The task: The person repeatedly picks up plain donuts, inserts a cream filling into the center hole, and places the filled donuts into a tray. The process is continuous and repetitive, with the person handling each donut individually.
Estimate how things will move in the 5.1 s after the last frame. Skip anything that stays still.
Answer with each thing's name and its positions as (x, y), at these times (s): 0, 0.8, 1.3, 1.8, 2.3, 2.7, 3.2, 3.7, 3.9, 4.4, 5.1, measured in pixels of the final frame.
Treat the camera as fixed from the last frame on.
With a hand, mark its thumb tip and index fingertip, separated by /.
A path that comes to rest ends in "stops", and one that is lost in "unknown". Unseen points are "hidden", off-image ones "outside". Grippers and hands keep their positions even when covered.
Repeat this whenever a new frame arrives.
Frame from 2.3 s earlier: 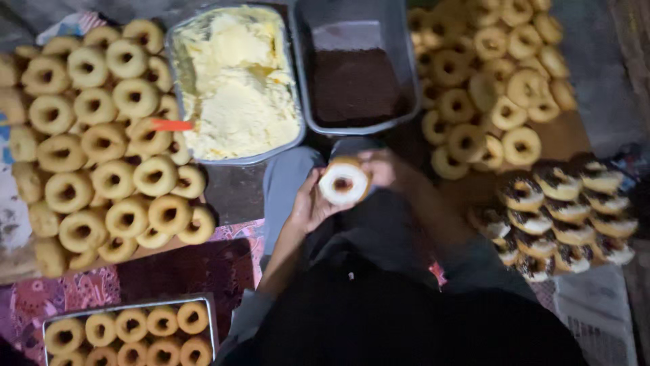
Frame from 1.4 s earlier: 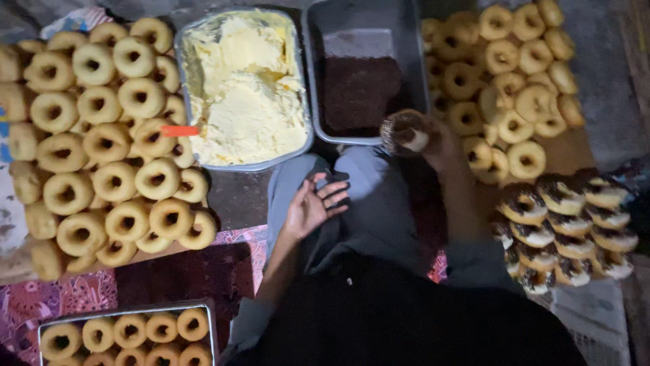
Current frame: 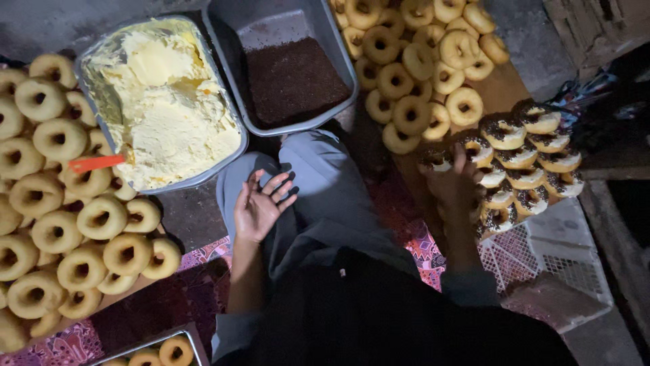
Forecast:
golden ring donut: (435, 121) (437, 114) (390, 134) (322, 163) (206, 204) (166, 180) (174, 194) (194, 210) (202, 194) (211, 200) (244, 155)
pale ring donut: (464, 106) (464, 106) (463, 99) (304, 188) (193, 216) (187, 214) (191, 218) (197, 213) (210, 210) (199, 202) (219, 204)
left hand: (243, 183)/(261, 172) (249, 183)/(266, 170) (251, 184)/(269, 170) (270, 185)/(292, 160) (186, 223)/(177, 222) (157, 232)/(175, 206) (159, 226)/(177, 202) (164, 214)/(191, 197) (172, 209)/(201, 191) (186, 208)/(204, 186) (187, 211)/(209, 189)
right hand: (419, 171)/(459, 148) (417, 104)/(431, 93) (476, 85)/(492, 78) (325, 154)/(327, 130) (213, 208)/(205, 189) (185, 201)/(163, 192) (192, 209)/(171, 198) (221, 220)/(191, 213) (227, 215)/(202, 202) (225, 211)/(218, 185) (267, 160)/(244, 141)

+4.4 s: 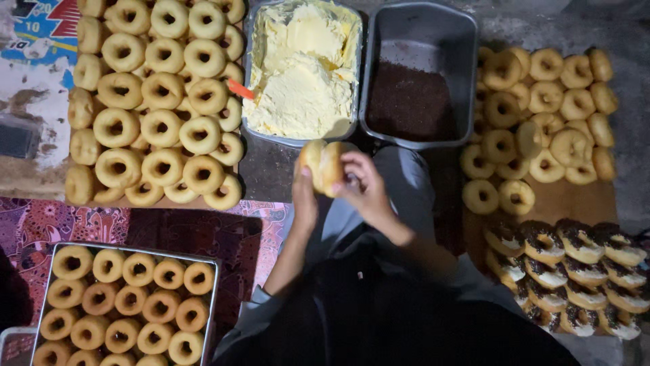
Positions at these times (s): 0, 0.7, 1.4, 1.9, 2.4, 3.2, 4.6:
golden ring donut: (331, 169) (361, 145) (420, 124) (591, 206) (615, 222) (620, 230) (620, 230)
pale ring donut: (313, 166) (318, 175) (334, 190) (328, 188) (332, 191) (403, 167) (583, 216)
left hand: (303, 165)/(319, 154) (291, 167)/(316, 158) (309, 178)/(333, 173) (308, 175)/(330, 176) (315, 176)/(340, 172) (356, 169)/(369, 171) (340, 163)/(361, 160)
right hand: (338, 184)/(343, 159) (375, 159)/(368, 134) (430, 127)/(431, 116) (604, 223)/(601, 212) (638, 227)/(645, 229) (429, 150)/(416, 147) (610, 226)/(610, 220)

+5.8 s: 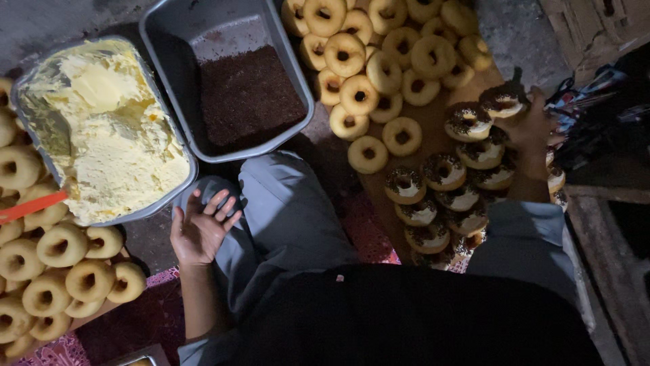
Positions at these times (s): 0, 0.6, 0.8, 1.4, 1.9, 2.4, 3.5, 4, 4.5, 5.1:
golden ring donut: (402, 135) (402, 135) (402, 135) (331, 169) (254, 206) (91, 227) (88, 191) (90, 233) (108, 244) (149, 224)
pale ring donut: (368, 155) (368, 155) (368, 155) (360, 148) (242, 209) (137, 250) (148, 233) (137, 239) (111, 239) (153, 227)
left hand: (175, 209)/(199, 192) (173, 208)/(197, 191) (172, 209)/(195, 192) (175, 214)/(193, 197) (228, 211)/(217, 202) (95, 271)/(102, 251) (115, 252)/(125, 227) (92, 258)/(116, 228) (90, 268)/(96, 232) (113, 247)/(137, 218)
right hand: (490, 120)/(535, 85) (462, 127)/(501, 104) (409, 127)/(435, 108) (371, 121)/(360, 120) (263, 176)/(250, 179) (124, 231)/(104, 223) (122, 210)/(100, 203) (137, 242)/(107, 239) (134, 232)/(130, 209) (199, 225)/(162, 213)

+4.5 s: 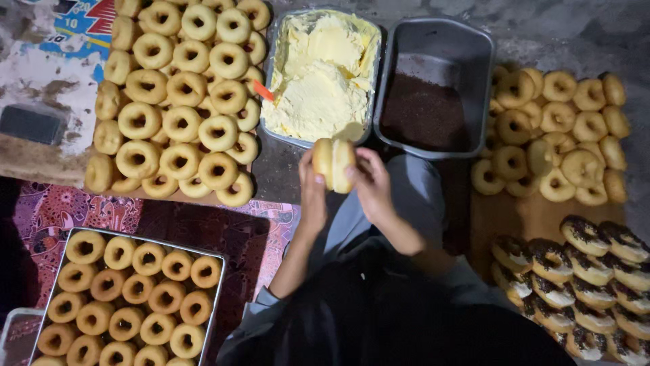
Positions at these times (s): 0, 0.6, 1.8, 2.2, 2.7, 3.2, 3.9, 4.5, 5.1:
golden ring donut: (343, 166) (357, 170) (546, 228) (554, 237) (558, 240) (558, 240) (558, 240) (558, 240) (563, 239)
pale ring donut: (323, 164) (325, 174) (332, 193) (339, 193) (393, 228) (416, 137) (533, 206) (514, 235) (514, 235)
left hand: (317, 175)/(319, 153) (303, 171)/(325, 161) (315, 184)/(337, 181) (322, 184)/(346, 178) (388, 198)/(400, 201) (346, 175)/(363, 173) (344, 172)/(361, 169) (350, 175)/(369, 172) (353, 177)/(371, 173)
right hand: (349, 169)/(352, 152) (368, 193)/(359, 168) (556, 240)/(548, 225) (572, 253)/(577, 247) (420, 201)/(400, 197) (409, 139)/(412, 127) (560, 216)/(553, 214) (542, 252)/(550, 248) (536, 249)/(581, 234)

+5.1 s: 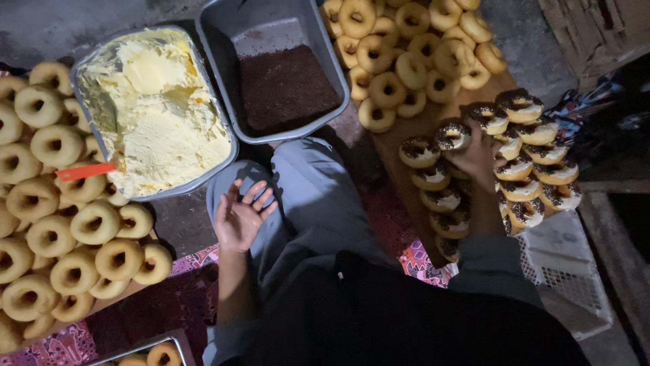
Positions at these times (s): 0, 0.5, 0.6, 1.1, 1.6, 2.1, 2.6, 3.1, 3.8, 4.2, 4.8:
large golden ring donut: (387, 89) (387, 89) (387, 89) (387, 89) (387, 89) (387, 89) (387, 89) (387, 89) (387, 89) (388, 91) (404, 105)
left hand: (220, 196)/(239, 181) (221, 197)/(240, 181) (222, 196)/(242, 181) (228, 193)/(246, 178) (233, 190)/(251, 176) (235, 191)/(252, 175) (231, 192)/(249, 176) (229, 196)/(245, 179) (225, 198)/(241, 182) stops
right hand: (442, 154)/(470, 119) (485, 132)/(520, 108) (480, 133)/(515, 103) (484, 129)/(518, 99) (507, 120)/(547, 85) (511, 117)/(554, 93) (478, 132)/(513, 103) (416, 154)/(447, 126) (404, 121)/(440, 97) (391, 80)/(421, 71) (386, 63)/(402, 52)

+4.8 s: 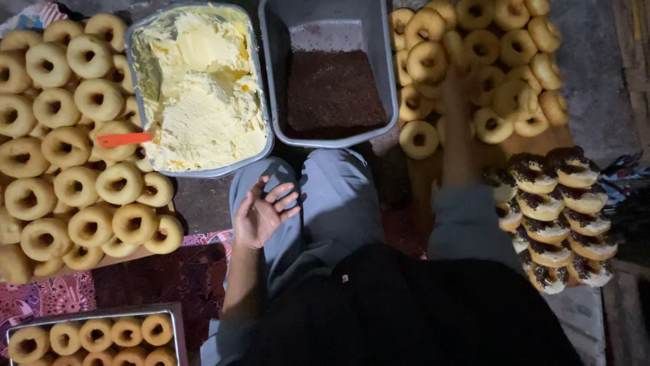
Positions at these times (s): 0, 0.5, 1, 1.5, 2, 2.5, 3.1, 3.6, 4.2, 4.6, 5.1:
large golden ring donut: (448, 129) (412, 155) (352, 198) (203, 200) (176, 197) (181, 196) (229, 192) (260, 183) (258, 175) (253, 174) (320, 106)
pale ring donut: (418, 139) (424, 138) (297, 200) (214, 204) (193, 200) (198, 199) (237, 186) (256, 186) (259, 181) (259, 178) (262, 184)
left hand: (248, 192)/(268, 178) (257, 193)/(276, 180) (273, 198)/(293, 168) (190, 203)/(206, 184) (164, 204)/(184, 182) (166, 200)/(187, 182) (209, 188)/(231, 172) (227, 189)/(251, 171) (239, 186)/(257, 169) (235, 180)/(257, 164) (233, 188)/(251, 174)
right hand: (442, 83)/(461, 75) (424, 135)/(435, 121) (328, 189)/(318, 168) (222, 213)/(209, 197) (196, 200)/(177, 191) (200, 200)/(180, 188) (252, 210)/(244, 193) (260, 203)/(254, 178) (264, 170)/(264, 151) (263, 198)/(253, 171) (317, 105)/(315, 92)

